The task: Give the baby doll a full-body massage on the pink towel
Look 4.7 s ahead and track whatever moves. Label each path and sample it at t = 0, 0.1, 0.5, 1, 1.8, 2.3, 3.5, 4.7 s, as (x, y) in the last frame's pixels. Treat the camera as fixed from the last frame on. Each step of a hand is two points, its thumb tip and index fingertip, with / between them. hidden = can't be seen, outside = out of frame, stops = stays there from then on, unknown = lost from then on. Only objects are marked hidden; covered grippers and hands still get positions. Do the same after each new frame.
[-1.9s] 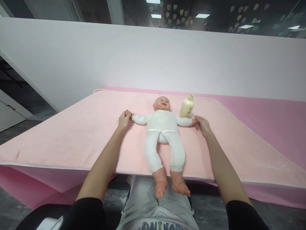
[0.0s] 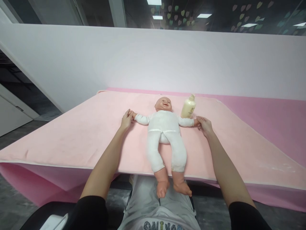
right hand: (196, 118)/(197, 118) (196, 118)/(197, 119) (197, 117)/(197, 119) (196, 117)/(197, 118) (199, 118)/(197, 119) (201, 118)/(198, 120) (200, 116)/(198, 120) (218, 115)/(211, 117)

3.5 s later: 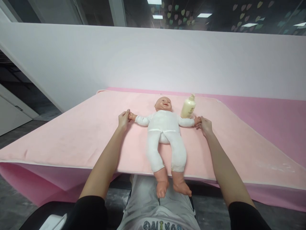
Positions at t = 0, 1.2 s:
left hand: (130, 110)/(130, 115) (124, 114)/(129, 115)
right hand: (200, 116)/(198, 120) (218, 115)/(211, 117)

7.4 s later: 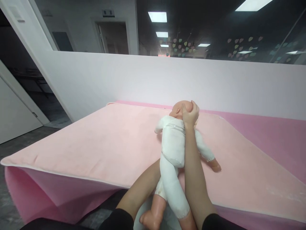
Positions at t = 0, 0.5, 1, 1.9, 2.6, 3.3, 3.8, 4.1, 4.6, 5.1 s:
baby doll with white cloth body: (173, 152) (171, 151) (168, 152) (156, 148) (158, 150) (161, 147) (162, 149) (163, 148) stops
right hand: (184, 105)/(191, 101) (182, 109)/(188, 107) (173, 111)/(177, 109) (162, 118)/(162, 119) (165, 116)/(167, 115) (171, 115)/(173, 109) (171, 133)/(169, 130) (172, 130)/(169, 129) (174, 130)/(171, 128) (175, 131)/(173, 130)

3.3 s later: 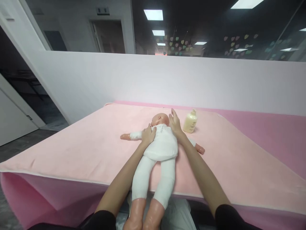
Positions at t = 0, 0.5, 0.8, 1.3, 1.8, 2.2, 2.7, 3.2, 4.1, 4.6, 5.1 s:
left hand: (155, 127)/(152, 125) (158, 128)/(157, 130) (158, 128)/(154, 125) (159, 128)/(155, 123) (158, 130)/(161, 129) (157, 130)/(160, 130) (160, 131)/(161, 132) unknown
right hand: (171, 115)/(172, 109) (171, 132)/(169, 129) (172, 130)/(169, 128) (174, 130)/(171, 128) (175, 130)/(173, 130) (162, 149)/(165, 149) (167, 147)/(169, 148) (166, 147)/(170, 147) (168, 143)/(167, 137) (169, 140)/(168, 139) (172, 136)/(171, 131)

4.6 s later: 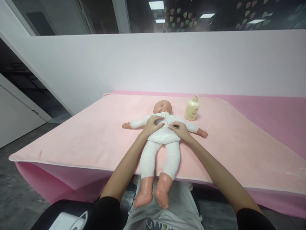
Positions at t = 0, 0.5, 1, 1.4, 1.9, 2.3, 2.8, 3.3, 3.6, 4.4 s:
left hand: (164, 124)/(164, 119) (164, 124)/(166, 121) (163, 124)/(166, 123) (163, 121)/(165, 119) (162, 118)/(163, 117) (162, 118)/(163, 117) (161, 118)/(163, 118) (155, 119)/(159, 116) (154, 120)/(153, 123) (158, 117)/(156, 121)
right hand: (169, 127)/(168, 127) (172, 124)/(170, 118) (168, 123)/(167, 124) (168, 122)/(167, 122) (168, 121)/(167, 121) (169, 119)/(169, 115) (169, 118)/(170, 120) (172, 118)/(170, 117) (173, 118)/(171, 117) (175, 118)/(172, 116)

